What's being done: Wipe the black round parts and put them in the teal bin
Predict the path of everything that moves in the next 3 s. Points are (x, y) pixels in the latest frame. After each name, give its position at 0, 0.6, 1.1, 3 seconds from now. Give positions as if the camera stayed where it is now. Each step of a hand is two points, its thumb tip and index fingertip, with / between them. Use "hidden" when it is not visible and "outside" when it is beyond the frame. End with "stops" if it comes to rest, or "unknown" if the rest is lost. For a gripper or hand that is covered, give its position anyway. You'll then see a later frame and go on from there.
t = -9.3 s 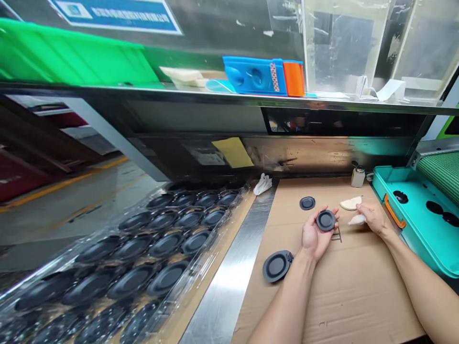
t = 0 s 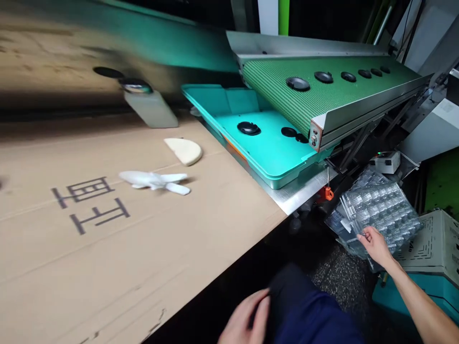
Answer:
right hand: (359, 235)/(361, 236) (366, 234)/(365, 237) (375, 221)/(374, 223) unknown

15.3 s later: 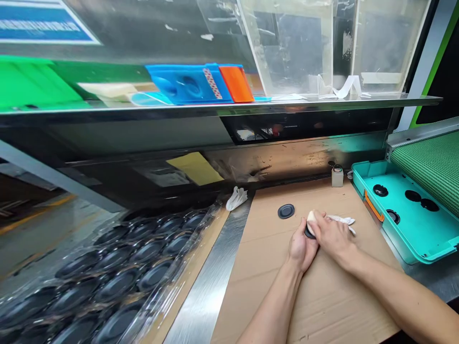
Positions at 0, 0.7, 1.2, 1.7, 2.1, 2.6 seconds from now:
cream half-round sponge: (312, 219) (309, 228) (348, 201) (350, 204) stops
small twisted white cloth: (343, 222) (343, 222) (343, 222) (323, 216) (304, 235) (308, 231)
black round part: (311, 230) (317, 224) (308, 224) (310, 221) stops
left hand: (307, 216)/(319, 211) (307, 218)/(317, 211) (298, 218)/(309, 209) (297, 215)/(309, 209) (304, 217)/(316, 214) (307, 218)/(317, 214)
right hand: (314, 218)/(318, 208) (312, 224)/(314, 211) (346, 202)/(353, 194) (326, 215)/(326, 212) (313, 233)/(310, 233) (315, 231)/(314, 231)

